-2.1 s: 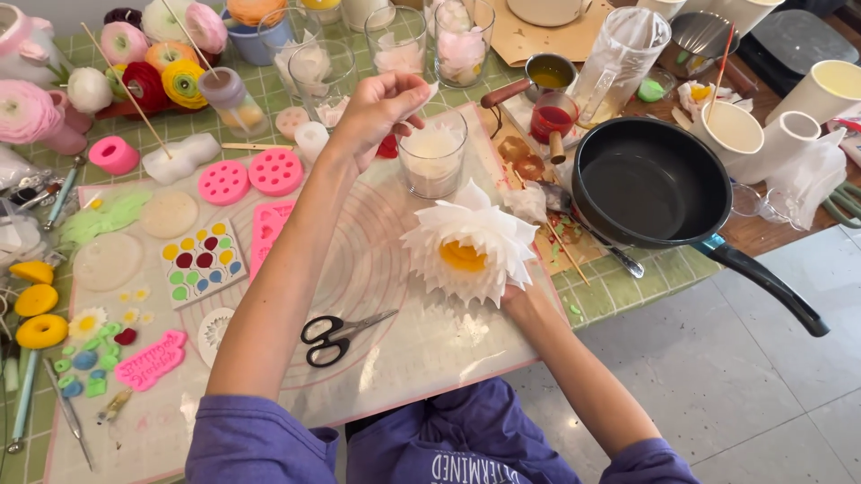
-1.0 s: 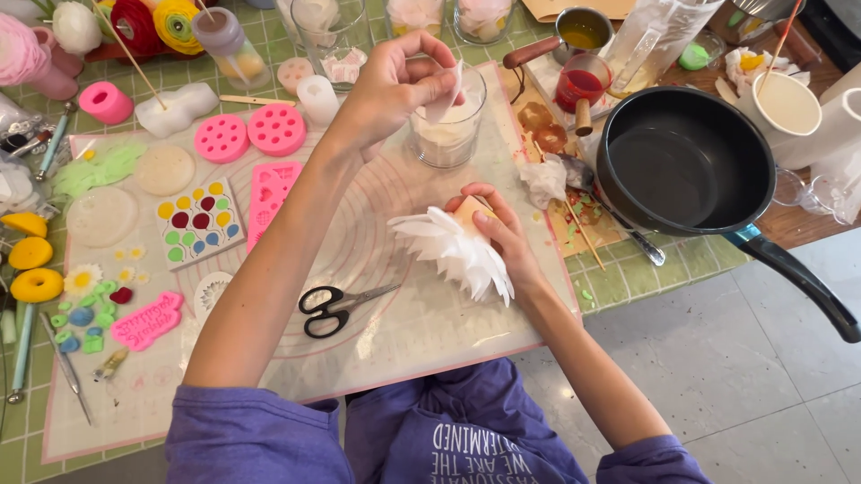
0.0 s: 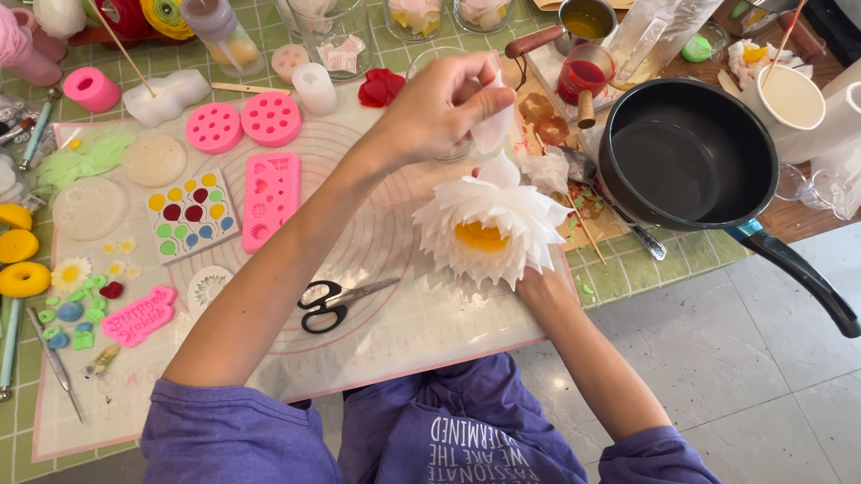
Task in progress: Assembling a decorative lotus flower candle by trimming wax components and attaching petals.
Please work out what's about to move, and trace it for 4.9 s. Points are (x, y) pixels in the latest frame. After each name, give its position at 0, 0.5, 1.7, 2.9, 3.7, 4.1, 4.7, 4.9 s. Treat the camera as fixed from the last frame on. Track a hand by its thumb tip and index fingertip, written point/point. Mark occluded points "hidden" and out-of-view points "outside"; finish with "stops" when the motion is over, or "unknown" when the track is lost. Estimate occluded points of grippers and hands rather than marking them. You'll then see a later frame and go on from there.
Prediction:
white lotus flower candle with yellow center: (487, 229) (473, 236) (473, 244) (468, 230) (475, 246) stops
thin white wax petal: (492, 121) (510, 90) (669, 151) (633, 151) (489, 207) (491, 215) hidden hidden
left hand: (509, 99)/(491, 108) (524, 73)/(511, 72) (667, 133)/(675, 124) (628, 138)/(634, 133) (480, 206)/(488, 191) (484, 218)/(488, 203) (481, 216)/(485, 205) (477, 212)/(485, 204)
right hand: (499, 198)/(475, 180) (500, 200)/(478, 180) (484, 202)/(453, 197) (506, 192)/(495, 198) (508, 195)/(499, 201) (511, 195)/(500, 200) (511, 193)/(498, 200) (510, 194)/(493, 196)

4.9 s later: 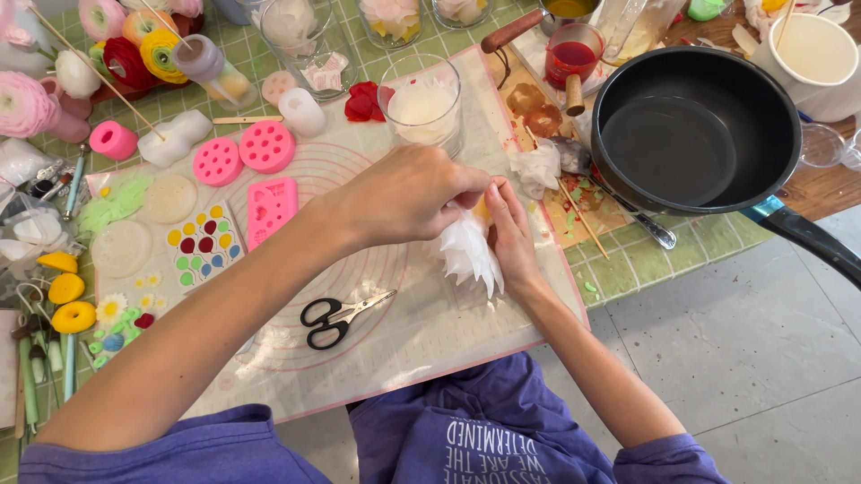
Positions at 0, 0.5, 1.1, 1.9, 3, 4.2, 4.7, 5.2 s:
white lotus flower candle with yellow center: (467, 246) (469, 245) (460, 239) (466, 229) (471, 225) (481, 220) (486, 210) (504, 210)
left hand: (452, 210)/(460, 201) (455, 210)/(462, 210) (508, 174)/(502, 178) (485, 113)/(492, 142) (485, 161)/(475, 156) (496, 142)/(495, 151) (497, 104)/(504, 128) (541, 157)/(543, 152)
right hand: (493, 186)/(476, 190) (494, 186)/(475, 191) (486, 197)/(456, 197) (482, 180)/(450, 167) (495, 193)/(465, 186) (517, 273)/(500, 261) (488, 194)/(461, 182) (530, 189)/(506, 171)

